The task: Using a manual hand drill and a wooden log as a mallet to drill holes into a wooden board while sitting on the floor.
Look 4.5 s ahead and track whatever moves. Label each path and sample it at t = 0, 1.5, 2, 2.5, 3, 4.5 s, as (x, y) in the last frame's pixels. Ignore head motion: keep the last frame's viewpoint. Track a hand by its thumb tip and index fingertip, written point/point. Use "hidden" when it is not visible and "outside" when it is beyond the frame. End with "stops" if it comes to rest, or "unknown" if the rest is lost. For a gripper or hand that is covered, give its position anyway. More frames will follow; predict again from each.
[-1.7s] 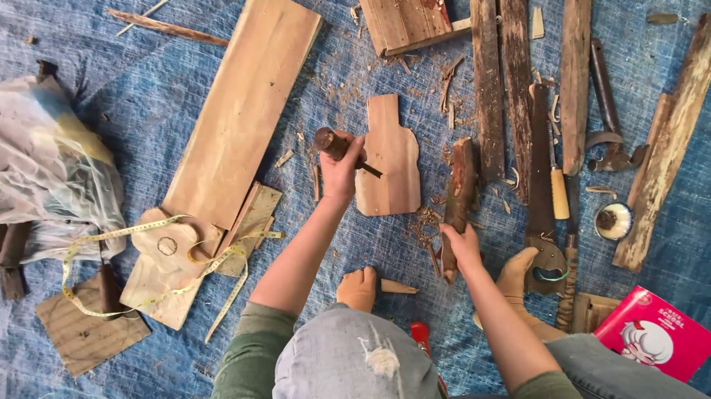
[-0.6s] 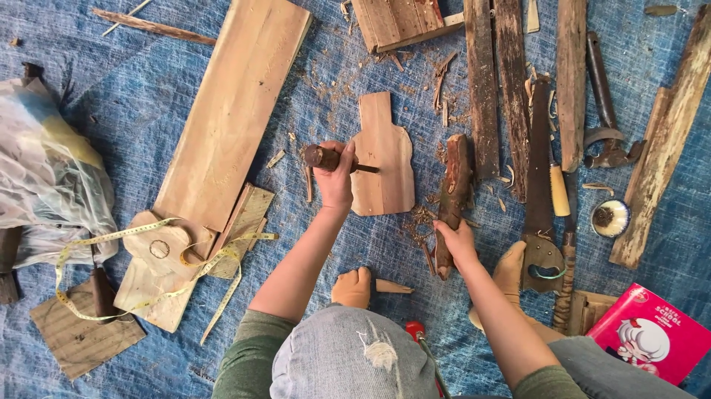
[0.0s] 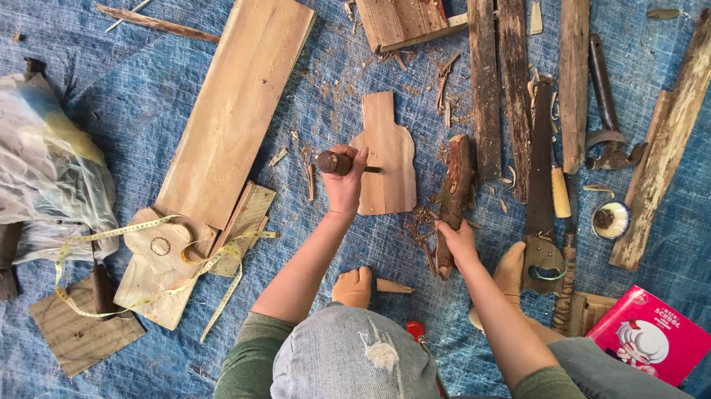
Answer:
wooden-handled hand drill (chisel): (345, 165) hidden (368, 166) (372, 167) (372, 165) (356, 124)
short wooden log mallet: (453, 203) (398, 184) (405, 174) (400, 163) (409, 155) (422, 203)
left hand: (365, 146)/(357, 155) (382, 149)/(383, 141) (387, 169)/(375, 175) (386, 168)/(374, 179) (396, 157)/(375, 172) (380, 113)/(369, 117)
right hand: (433, 222)/(441, 222) (434, 225)/(445, 184) (445, 218)/(458, 180) (452, 210)/(468, 172) (460, 217)/(471, 172) (403, 221)/(404, 218)

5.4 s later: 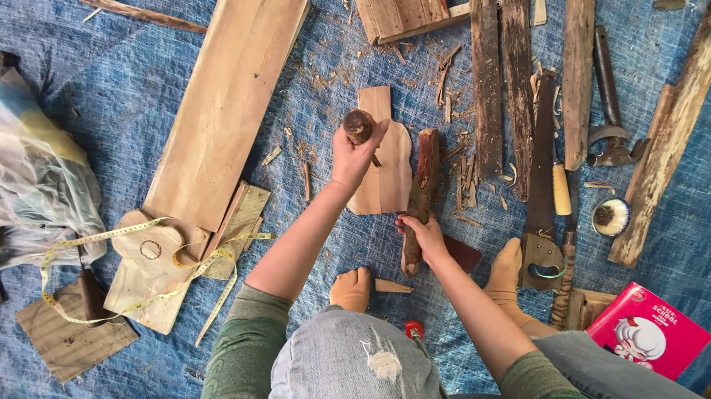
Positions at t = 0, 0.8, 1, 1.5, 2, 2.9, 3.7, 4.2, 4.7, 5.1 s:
wooden-handled hand drill (chisel): (361, 133) (383, 135) (387, 134) (395, 135) (392, 135) (396, 136) (323, 177) (367, 234) (293, 168) (317, 160)
short wooden log mallet: (421, 199) (420, 200) (420, 201) (572, 131) (455, 125) (441, 151) (470, 197) (422, 151) (476, 183) (472, 190)
left hand: (387, 121)/(377, 131) (411, 132)/(397, 135) (413, 133)/(401, 131) (415, 143)/(403, 147) (413, 137)/(399, 150) (412, 145)/(400, 146) (318, 148)/(317, 152) (371, 204)/(367, 205) (285, 139)/(281, 151) (318, 137)/(314, 147)
right hand: (402, 218)/(404, 213) (402, 217)/(404, 213) (402, 217)/(405, 213) (494, 158)/(520, 131) (468, 188)/(495, 160) (458, 202)/(489, 173) (444, 209)/(448, 208) (412, 177)/(418, 165) (457, 206)/(483, 182) (349, 246)/(342, 226)

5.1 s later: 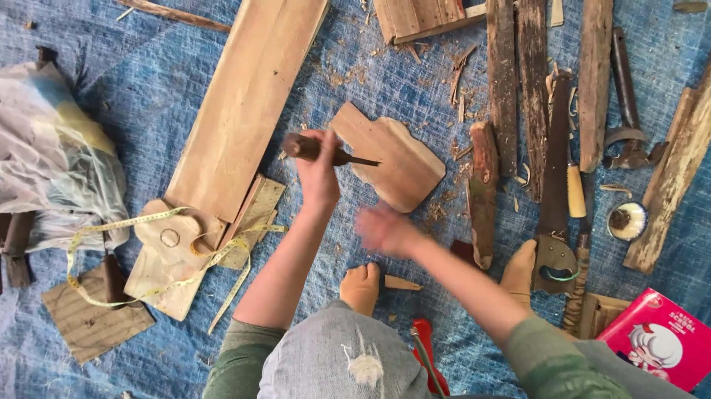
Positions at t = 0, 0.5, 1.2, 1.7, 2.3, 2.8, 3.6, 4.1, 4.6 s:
wooden-handled hand drill (chisel): (329, 153) (408, 123) (405, 112) (376, 125) (393, 134) (390, 136) (399, 132) (406, 136) (409, 140)
short wooden log mallet: (482, 194) (482, 194) (482, 194) (482, 194) (482, 194) (478, 197) (474, 198) (529, 129) (503, 145)
left hand: (330, 130)/(327, 140) (447, 133)/(428, 122) (432, 121)/(417, 115) (406, 125)/(391, 125) (422, 138)/(403, 141) (422, 135)/(401, 141) (432, 137)/(408, 137) (439, 145)/(420, 136) (440, 150)/(422, 138)
right hand: (358, 242)/(351, 222) (405, 158)/(403, 152) (395, 153)/(396, 158) (487, 184)/(514, 172) (465, 216)/(486, 208) (458, 223)/(480, 214) (454, 223)/(474, 217) (488, 191)/(533, 153) (500, 200)/(530, 157)

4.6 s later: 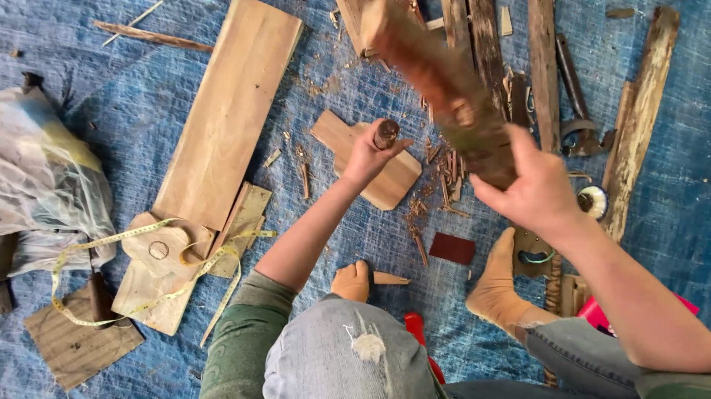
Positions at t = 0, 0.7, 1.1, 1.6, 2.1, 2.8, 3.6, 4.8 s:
wooden-handled hand drill (chisel): (384, 136) (383, 141) (387, 136) (385, 140) (386, 136) (389, 138) (337, 142) (351, 139)
short wooden log mallet: (450, 102) (419, 142) (424, 127) (419, 141) (441, 137) (487, 91) (454, 256) (431, 151)
small bottle-shaped wooden board: (369, 161) (369, 161) (369, 161) (369, 161) (369, 161) (369, 161) (369, 161) (385, 164)
left hand: (414, 144)/(397, 134) (413, 144)/(399, 137) (416, 143)/(404, 129) (415, 148)/(401, 138) (412, 144)/(400, 135) (413, 146)/(402, 145) (347, 117)/(339, 129) (362, 124)/(351, 117)
right hand: (467, 177)/(488, 135) (458, 198)/(462, 158) (449, 187)/(470, 154) (452, 205)/(464, 165) (458, 203)/(474, 165) (481, 176)/(531, 127) (443, 279)/(452, 273) (418, 185)/(428, 172)

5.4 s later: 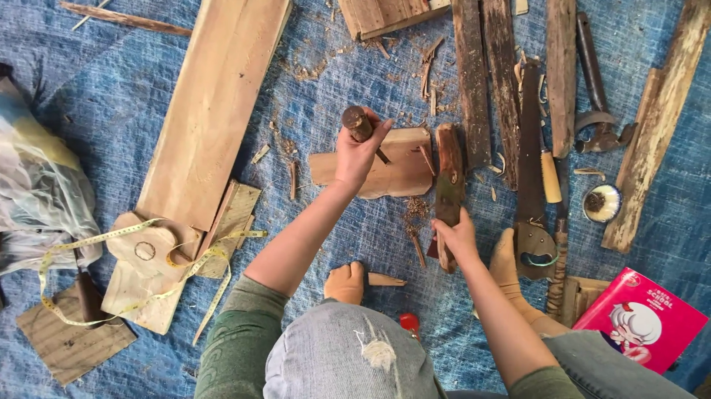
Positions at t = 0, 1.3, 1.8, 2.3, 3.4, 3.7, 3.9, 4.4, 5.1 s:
wooden-handled hand drill (chisel): (363, 132) (386, 132) (400, 141) (407, 144) (407, 146) (409, 148) stops
short wooden log mallet: (448, 194) (447, 196) (450, 193) (450, 145) (533, 182) (544, 188) (546, 222) (525, 244) (528, 242)
left hand: (389, 119)/(378, 118) (417, 135)/(404, 132) (427, 151)/(415, 136) (438, 148)/(423, 138) (429, 148)/(415, 152) (430, 150)/(415, 156) (431, 149)/(417, 155) stops
right hand: (431, 220)/(443, 211) (434, 220)/(445, 212) (437, 217)/(451, 208) (460, 207)/(485, 173) (549, 247)/(553, 199) (550, 246)/(554, 205) (541, 251)/(542, 232) (525, 274)/(521, 244) (524, 266)/(522, 239)

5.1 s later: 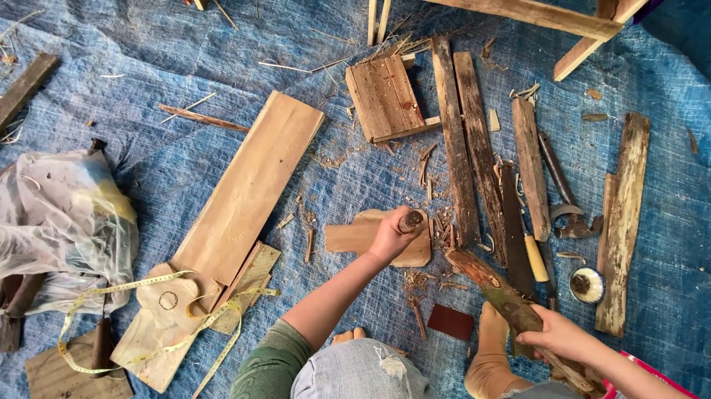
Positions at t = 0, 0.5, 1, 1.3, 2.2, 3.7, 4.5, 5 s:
short wooden log mallet: (517, 314) (517, 314) (516, 312) (517, 311) (515, 307) (469, 244) (495, 201) (485, 203)
left hand: (426, 225)/(417, 227) (427, 224)/(416, 227) (427, 223)/(415, 226) (428, 224)/(418, 226) (426, 222)/(414, 208) (414, 234)/(400, 221) stops
right hand: (515, 336)/(512, 312) (515, 336)/(516, 307) (514, 333)/(513, 310) (515, 333)/(514, 312) (512, 334)/(511, 306) (479, 296)/(483, 276) (471, 266)/(497, 241) (478, 263)/(485, 251)

